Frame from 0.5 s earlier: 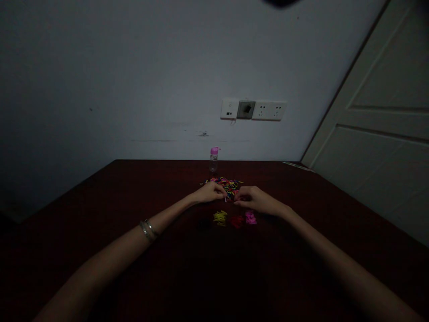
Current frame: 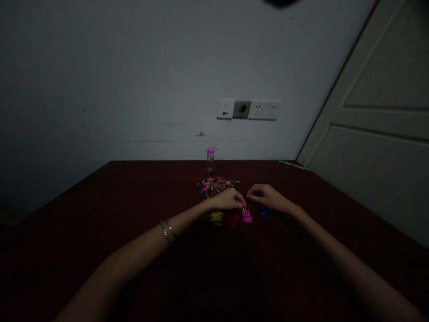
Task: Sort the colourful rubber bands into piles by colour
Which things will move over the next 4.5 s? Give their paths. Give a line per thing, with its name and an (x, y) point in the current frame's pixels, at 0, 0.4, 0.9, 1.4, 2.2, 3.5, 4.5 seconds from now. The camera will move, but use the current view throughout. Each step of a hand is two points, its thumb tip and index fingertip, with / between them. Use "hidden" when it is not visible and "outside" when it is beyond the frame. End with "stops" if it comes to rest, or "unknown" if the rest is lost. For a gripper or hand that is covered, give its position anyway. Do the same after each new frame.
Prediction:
left hand: (241, 207)/(245, 209) (230, 196)/(232, 196) (196, 196)/(198, 196) (199, 200)/(201, 197) (197, 197)/(199, 199) (200, 195)/(203, 194) (198, 193)/(200, 193)
right hand: (249, 197)/(248, 198) (253, 196)/(249, 195) (243, 195)/(238, 192) (219, 201)/(213, 201) (206, 197)/(206, 199) (223, 203)/(218, 202) (215, 199)/(208, 197)

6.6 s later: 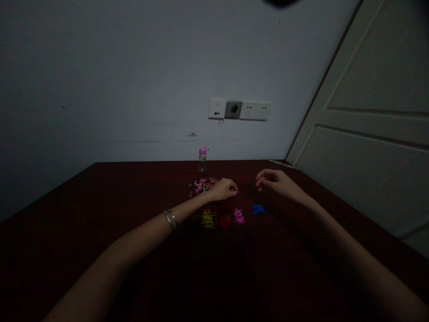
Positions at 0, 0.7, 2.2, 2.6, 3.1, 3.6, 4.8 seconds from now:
pink rubber band: hidden (230, 195) (238, 208) hidden hidden hidden hidden
pink rubber band: hidden hidden hidden hidden (222, 201) (236, 207) hidden
left hand: (235, 193)/(237, 193) (212, 174)/(214, 174) (214, 203)/(215, 203) (224, 219)/(226, 219) (205, 187)/(205, 191) (210, 199)/(212, 197) (207, 190)/(208, 191)
right hand: (260, 183)/(256, 182) (256, 190)/(250, 189) (244, 207)/(238, 207) (233, 203)/(228, 204) (226, 203)/(226, 205) (246, 206)/(242, 208) (222, 203)/(221, 206)

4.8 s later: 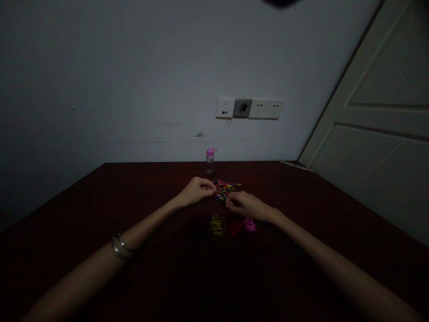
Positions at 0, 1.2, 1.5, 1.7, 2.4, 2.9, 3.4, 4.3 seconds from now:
small bunch of pink rubber bands: hidden (206, 191) (206, 191) (205, 192) (207, 187) (220, 181) (239, 194) (245, 211)
left hand: (215, 192)/(216, 194) (200, 198)/(196, 197) (198, 197)/(197, 197) (195, 197)/(197, 198) (194, 194)/(195, 195) (207, 187)/(208, 188) (224, 196)/(226, 197) (221, 190)/(222, 190)
right hand: (230, 207)/(230, 209) (208, 197)/(207, 192) (207, 195)/(207, 191) (206, 194)/(207, 192) (208, 188)/(208, 189) (221, 182)/(219, 184) (241, 194)/(239, 196) (254, 200)/(252, 199)

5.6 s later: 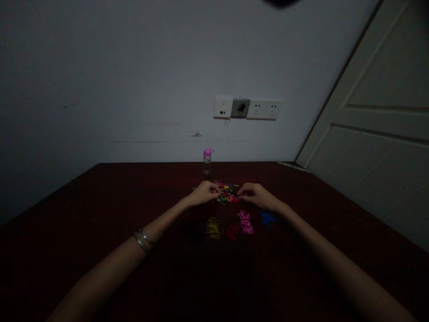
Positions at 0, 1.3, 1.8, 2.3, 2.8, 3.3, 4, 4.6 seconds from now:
red rubber band: hidden (238, 198) (240, 194) (237, 184) (236, 182) (232, 193) (232, 223) hidden
left hand: (219, 195)/(221, 196) (234, 201)/(238, 201) (235, 195)/(238, 197) (236, 183)/(236, 186) (237, 182)/(236, 184) (231, 193)/(231, 194) (229, 224)/(234, 225) (232, 228)/(234, 223)
right hand: (240, 198)/(238, 197) (252, 204)/(252, 203) (252, 198)/(251, 198) (241, 194)/(238, 191) (236, 188)/(232, 187) (239, 188)/(237, 185) (241, 194)/(237, 192) (252, 234)/(235, 219)

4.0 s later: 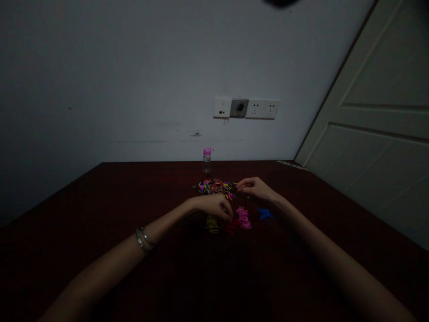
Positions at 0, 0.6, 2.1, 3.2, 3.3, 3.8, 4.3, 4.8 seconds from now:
left hand: (228, 220)/(234, 222) (232, 224)/(234, 220) (231, 228)/(238, 229) (212, 211)/(213, 213) (209, 209)/(210, 211) (222, 226)/(225, 222) (219, 224)/(222, 226) (211, 214)/(220, 216)
right hand: (240, 192)/(236, 190) (251, 230)/(234, 216) (248, 224)/(245, 225) (232, 237)/(225, 224) (232, 235)/(227, 224) (235, 231)/(231, 226) (241, 222)/(237, 220) (256, 231)/(251, 232)

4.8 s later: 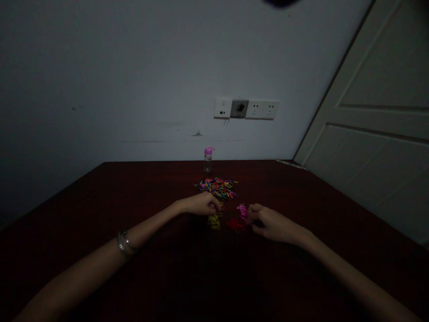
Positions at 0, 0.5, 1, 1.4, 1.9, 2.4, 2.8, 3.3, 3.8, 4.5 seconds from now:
red rubber band: hidden hidden hidden hidden hidden hidden (230, 199) (235, 197) (237, 216) hidden
red rubber band: hidden hidden hidden hidden hidden hidden hidden (209, 196) (209, 193) (233, 221)
left hand: (212, 211)/(221, 213) (203, 185)/(206, 185) (216, 205)/(219, 205) (216, 206)/(219, 206) (215, 205)/(217, 207) (215, 210)/(215, 211) (205, 188)/(205, 191) (208, 198)/(206, 198) (208, 196)/(207, 197) (230, 222)/(231, 223)
right hand: (256, 227)/(251, 228) (240, 213)/(235, 213) (227, 209)/(226, 209) (225, 209)/(224, 207) (243, 203)/(240, 204) (243, 201)/(241, 201) (231, 201)/(234, 202) (237, 197)/(239, 200) (240, 219)/(240, 219) (234, 202)/(232, 203)

